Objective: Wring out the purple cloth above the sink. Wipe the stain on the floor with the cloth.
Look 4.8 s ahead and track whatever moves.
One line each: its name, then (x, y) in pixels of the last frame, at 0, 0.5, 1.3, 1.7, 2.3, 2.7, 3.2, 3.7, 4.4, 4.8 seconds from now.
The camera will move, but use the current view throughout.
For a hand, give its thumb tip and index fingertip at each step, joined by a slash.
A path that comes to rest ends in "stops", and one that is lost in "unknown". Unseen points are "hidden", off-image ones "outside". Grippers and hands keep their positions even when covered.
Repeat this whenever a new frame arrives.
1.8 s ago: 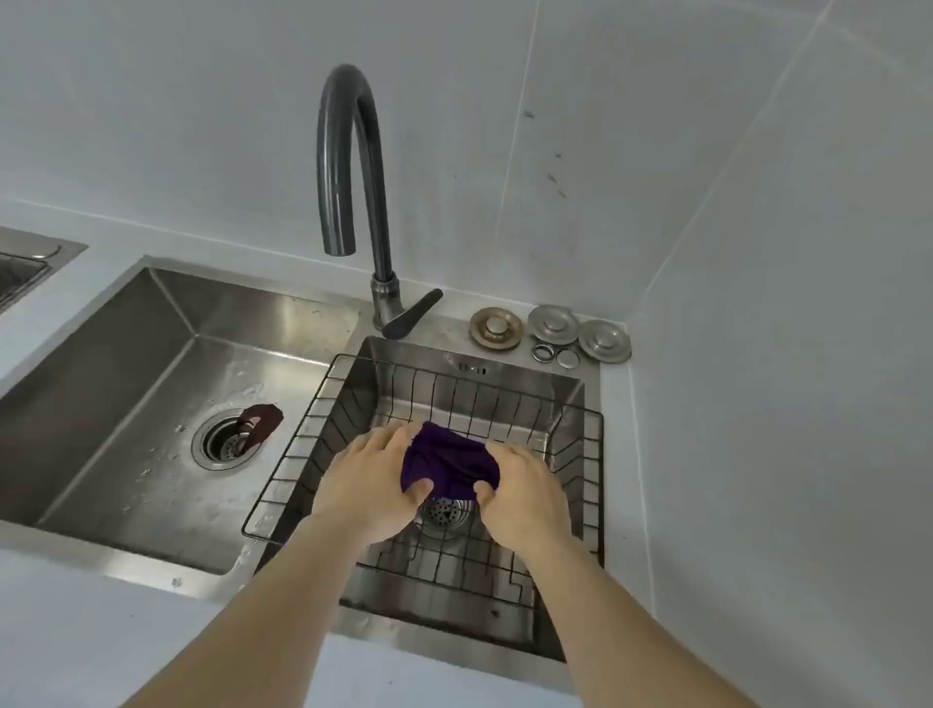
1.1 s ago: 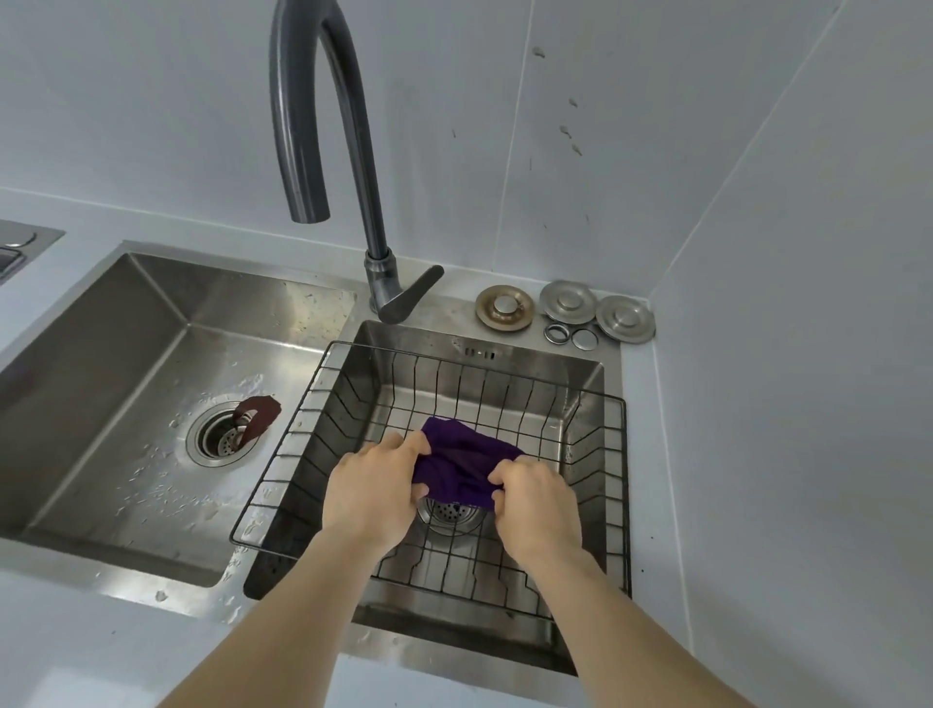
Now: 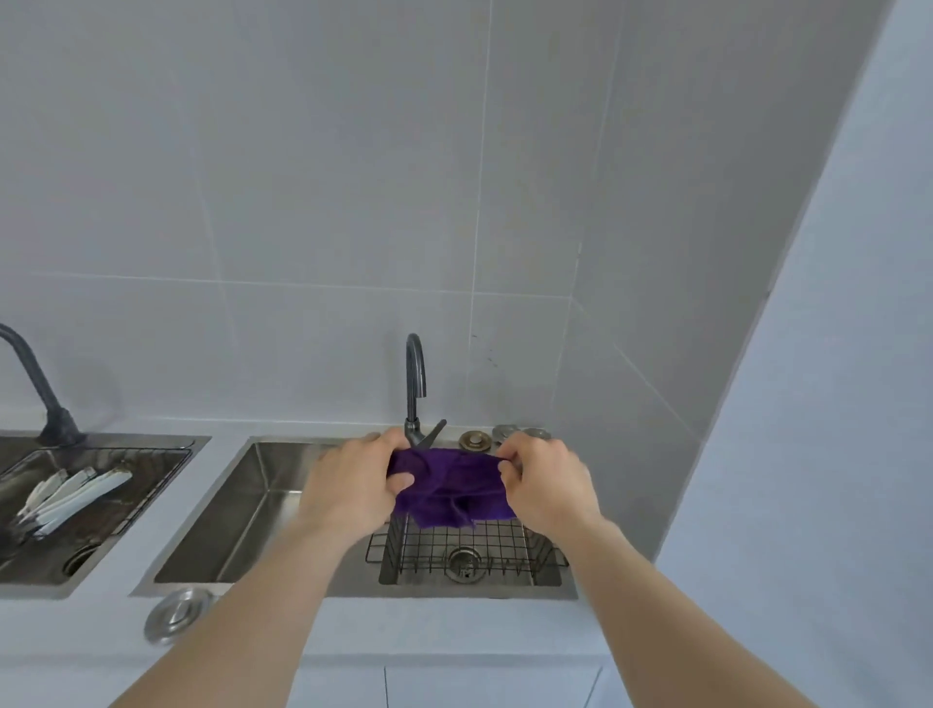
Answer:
purple cloth: (452, 485) (457, 633) outside outside outside outside outside outside outside outside
left hand: (413, 467)/(409, 445) (396, 599)/(389, 563) outside outside outside outside outside outside outside outside
right hand: (509, 459)/(499, 460) (554, 590)/(533, 579) outside outside outside outside outside outside outside outside

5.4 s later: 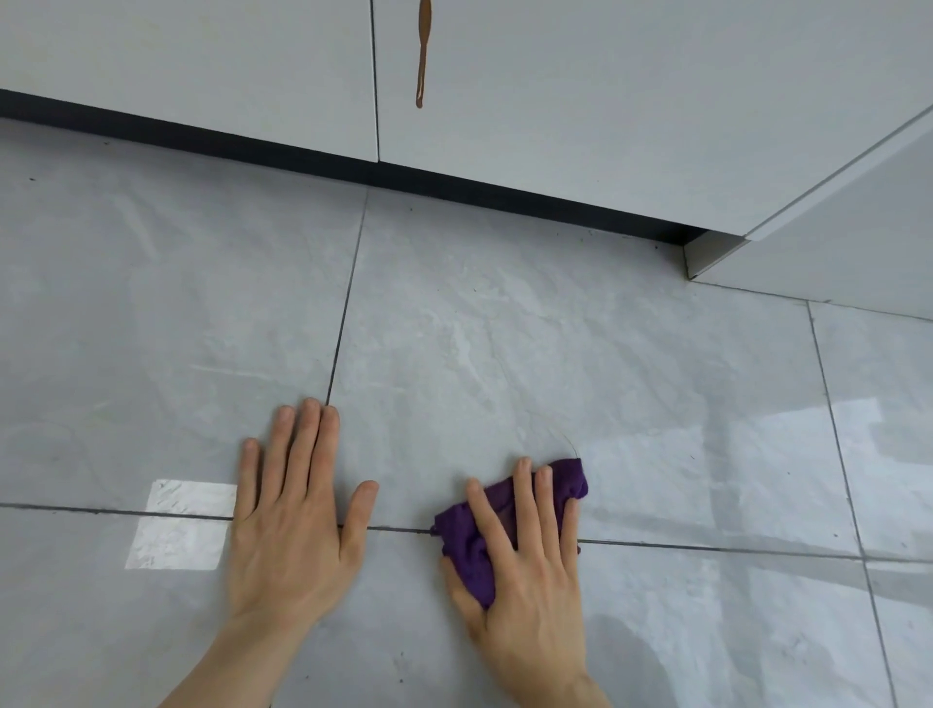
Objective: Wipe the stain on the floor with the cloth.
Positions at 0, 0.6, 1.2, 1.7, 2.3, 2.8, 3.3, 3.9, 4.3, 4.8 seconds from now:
purple cloth: (506, 523) (577, 447) (531, 616) (493, 616) (499, 532) outside (596, 538) outside outside (550, 551)
left hand: (363, 481)/(319, 414) (365, 481)/(319, 415) (361, 500)/(307, 428) (395, 553)/(356, 477) (397, 550)/(358, 472) (394, 550)/(357, 473) (394, 550)/(357, 473) (396, 558)/(356, 479) stops
right hand: (447, 561)/(475, 482) (515, 459)/(557, 410) (469, 612)/(508, 551) (422, 660)/(447, 578) (433, 560)/(459, 492) outside/(389, 703) (530, 537)/(566, 490) outside outside (499, 568)/(529, 514)

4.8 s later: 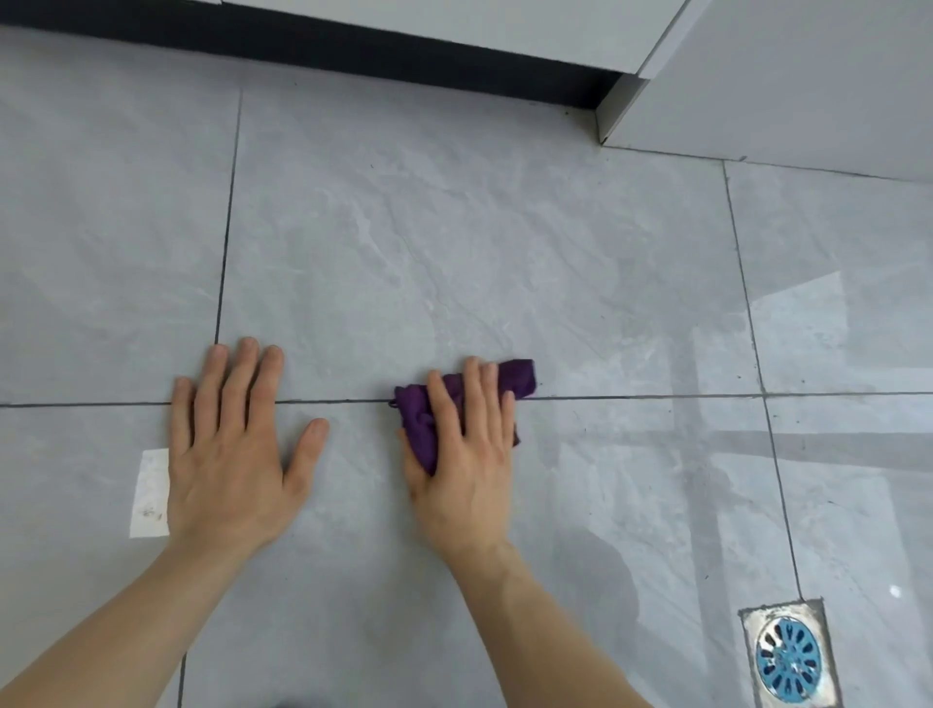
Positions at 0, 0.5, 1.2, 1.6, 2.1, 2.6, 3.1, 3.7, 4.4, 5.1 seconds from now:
purple cloth: (461, 407) (437, 410) (449, 465) (444, 394) (488, 355) (502, 493) (435, 687) (501, 403) (517, 436) (420, 387)
right hand: (411, 427)/(439, 376) (406, 435)/(439, 370) (387, 503)/(424, 444) (391, 421)/(408, 375) (441, 373)/(460, 331) (469, 532)/(471, 464) outside/(390, 684) (470, 427)/(476, 383) (465, 458)/(500, 407) (421, 397)/(465, 336)

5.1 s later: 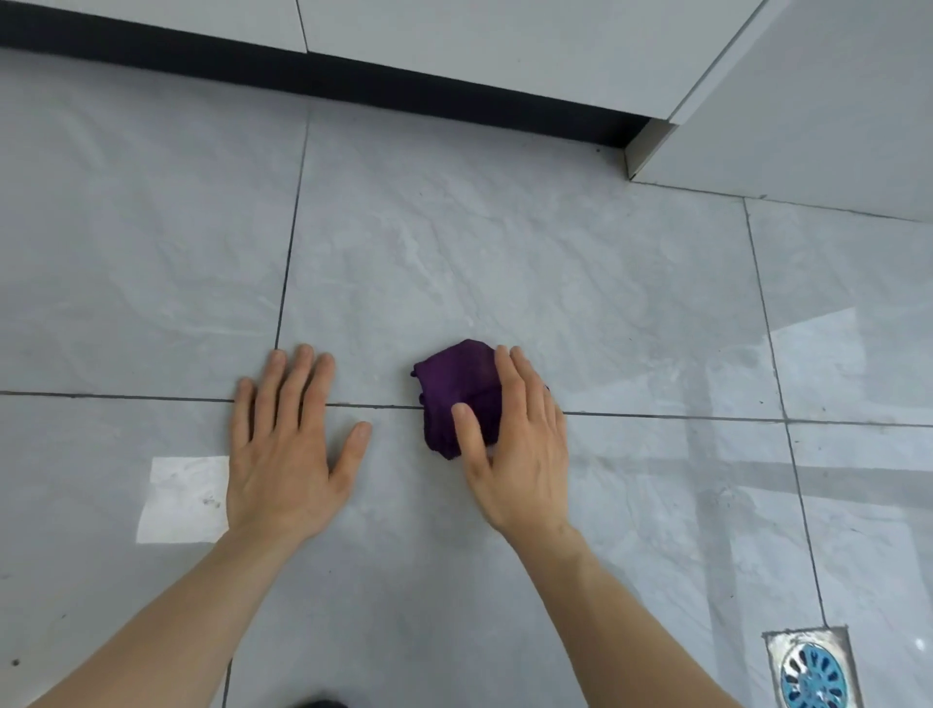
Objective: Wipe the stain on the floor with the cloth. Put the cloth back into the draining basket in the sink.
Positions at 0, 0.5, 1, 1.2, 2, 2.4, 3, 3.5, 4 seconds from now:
purple cloth: (462, 396) (471, 400) (446, 497) (462, 506) hidden hidden hidden hidden hidden
left hand: (357, 424)/(316, 359) (465, 431)/(484, 355) (437, 519)/(443, 470) (455, 530)/(457, 473) unknown
right hand: (464, 405)/(505, 350) (461, 445)/(491, 369) (471, 520)/(456, 486) (477, 519)/(468, 483) unknown

